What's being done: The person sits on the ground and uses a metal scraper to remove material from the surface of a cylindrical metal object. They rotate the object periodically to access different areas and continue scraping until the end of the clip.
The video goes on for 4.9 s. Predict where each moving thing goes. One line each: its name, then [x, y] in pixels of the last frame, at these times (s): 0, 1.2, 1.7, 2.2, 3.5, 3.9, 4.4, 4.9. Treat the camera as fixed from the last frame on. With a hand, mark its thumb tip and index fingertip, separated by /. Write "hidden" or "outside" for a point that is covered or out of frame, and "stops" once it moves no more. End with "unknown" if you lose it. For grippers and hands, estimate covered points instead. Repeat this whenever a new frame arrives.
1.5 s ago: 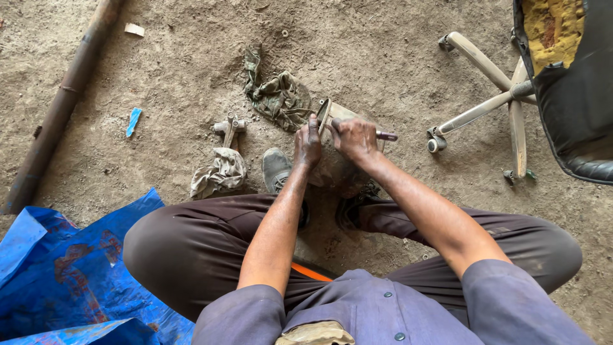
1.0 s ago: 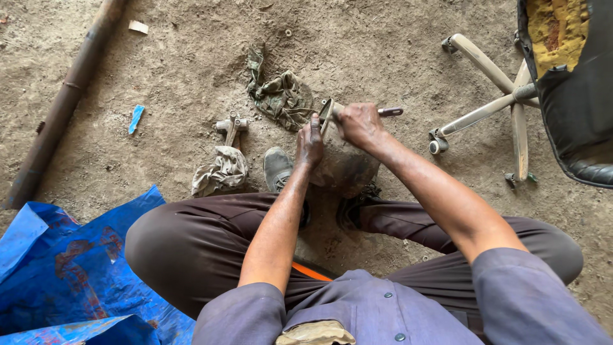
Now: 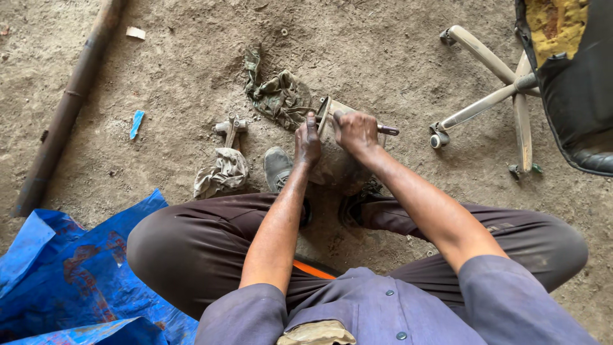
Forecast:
metal scraper with dark handle: [366, 125] [369, 116] [370, 118] [371, 119] [378, 132] [376, 133] [381, 133] [382, 138]
left hand: [309, 113]/[320, 133] [311, 112]/[316, 138] [311, 112]/[318, 136] [311, 118]/[314, 122] [315, 118]/[319, 126] [318, 114]/[321, 135] [316, 110]/[321, 134] [319, 108]/[323, 129]
right hand: [333, 119]/[342, 125] [335, 115]/[346, 123] [337, 115]/[344, 122] [337, 114]/[346, 120] [346, 125]/[353, 129] [345, 124]/[349, 130] [357, 122]/[367, 129] [351, 125]/[360, 137]

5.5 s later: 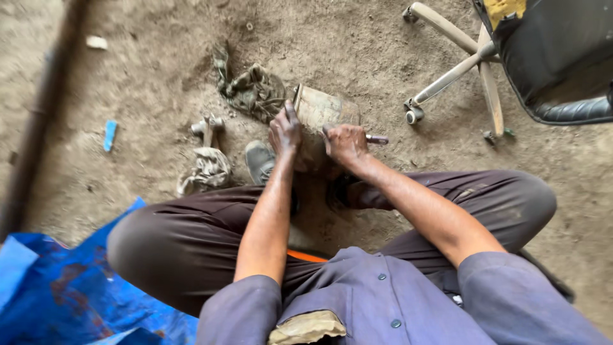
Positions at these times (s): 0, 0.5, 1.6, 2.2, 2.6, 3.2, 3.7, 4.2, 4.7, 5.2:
metal scraper with dark handle: [354, 135] [354, 138] [345, 118] [348, 114] [341, 115] [347, 122] [360, 140] [361, 151] [352, 154] [344, 143]
left hand: [288, 104]/[295, 116] [294, 105]/[301, 127] [297, 104]/[304, 125] [295, 105]/[305, 125] [294, 105]/[305, 124] [294, 105]/[303, 126] [285, 108]/[301, 128] [287, 110]/[298, 131] [287, 118]/[299, 140] [283, 124]/[281, 107]
right hand: [324, 133]/[332, 136] [323, 133]/[336, 141] [323, 109]/[327, 110] [329, 109]/[330, 113] [320, 107]/[323, 111] [317, 115]/[324, 120] [329, 133]/[336, 136] [341, 142]/[342, 133] [340, 144]/[344, 148] [331, 137]/[333, 138]

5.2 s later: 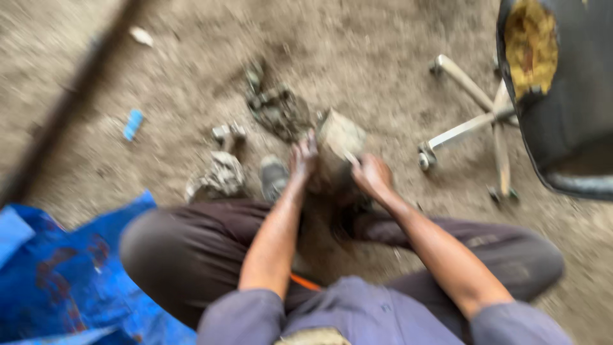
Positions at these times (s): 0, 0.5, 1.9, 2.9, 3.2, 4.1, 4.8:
metal scraper with dark handle: [365, 170] [358, 165] [357, 168] [352, 167] [354, 166] [345, 161] [351, 168]
left hand: [309, 141]/[310, 125] [319, 135]/[318, 149] [314, 136]/[317, 148] [312, 139]/[315, 153] stops
right hand: [354, 161]/[355, 163] [348, 158]/[350, 164] [345, 159]/[349, 160] [342, 159]/[343, 162] [342, 159]/[342, 163] [332, 153]/[333, 157] [339, 161]/[341, 165]

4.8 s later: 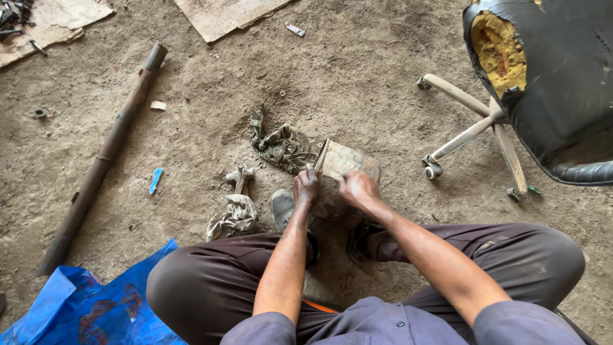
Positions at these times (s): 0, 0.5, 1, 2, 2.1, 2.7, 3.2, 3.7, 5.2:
dirty cylindrical metal drum: [343, 177] [342, 176] [342, 178] [343, 177] [342, 179] [341, 179] [338, 187] [326, 184] [341, 187]
metal scraper with dark handle: [352, 186] [357, 186] [347, 184] [348, 189] [354, 190] [367, 192] [358, 193] [336, 186] [385, 198]
left hand: [310, 164]/[317, 177] [309, 166]/[314, 178] [309, 165]/[316, 180] [308, 165]/[317, 180] [307, 165]/[317, 180] [305, 167]/[316, 183] [312, 172]/[314, 183] [297, 171]/[298, 181] [327, 148]/[320, 143]
right hand: [340, 181]/[343, 184] [342, 180]/[346, 181] [338, 179]/[340, 185] [338, 181]/[339, 187] [347, 186]/[346, 187] [356, 185]/[357, 187] [352, 185]/[357, 185] [333, 186]/[337, 188] [393, 170]/[388, 179]

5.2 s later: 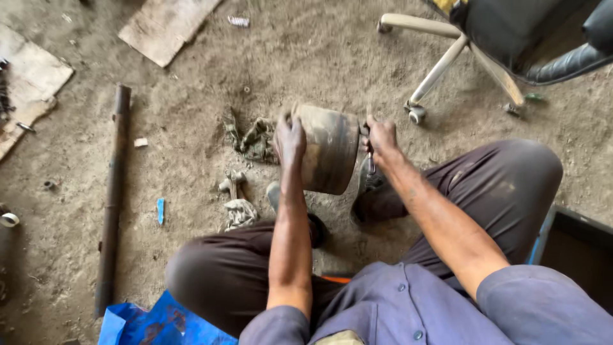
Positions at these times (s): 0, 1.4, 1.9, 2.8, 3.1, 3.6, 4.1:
dirty cylindrical metal drum: [322, 149] [303, 149] [306, 150] [306, 143] [307, 143] [300, 148] [305, 148]
metal scraper with dark handle: [370, 147] [337, 180] [335, 184] [350, 146] [354, 141] [331, 115] [318, 119]
left hand: [295, 115]/[289, 113] [277, 108]/[289, 107] [274, 106]/[297, 105] [298, 138]/[277, 134] [288, 141]/[268, 136] [275, 175]/[279, 193] [290, 172]/[300, 177]
right hand: [369, 115]/[367, 127] [333, 157]/[330, 163] [328, 161]/[325, 168] [330, 141]/[330, 146] [329, 133]/[333, 136] [310, 106]/[311, 111] [296, 115]/[299, 116]

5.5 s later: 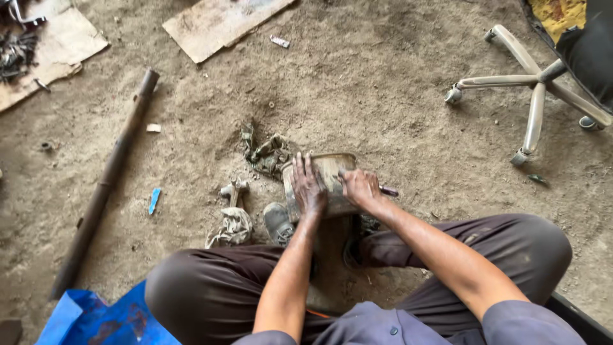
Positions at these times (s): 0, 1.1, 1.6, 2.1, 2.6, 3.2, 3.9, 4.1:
metal scraper with dark handle: [366, 185] [367, 171] [365, 165] [369, 158] [370, 158] [379, 175] [375, 170] [375, 169]
right hand: [346, 177]/[343, 178] [344, 159]/[353, 161] [338, 162]/[343, 168] [344, 165]/[348, 166] [350, 157]/[348, 164] [356, 168]/[355, 174] [357, 157]/[357, 158] [363, 161]/[360, 160]

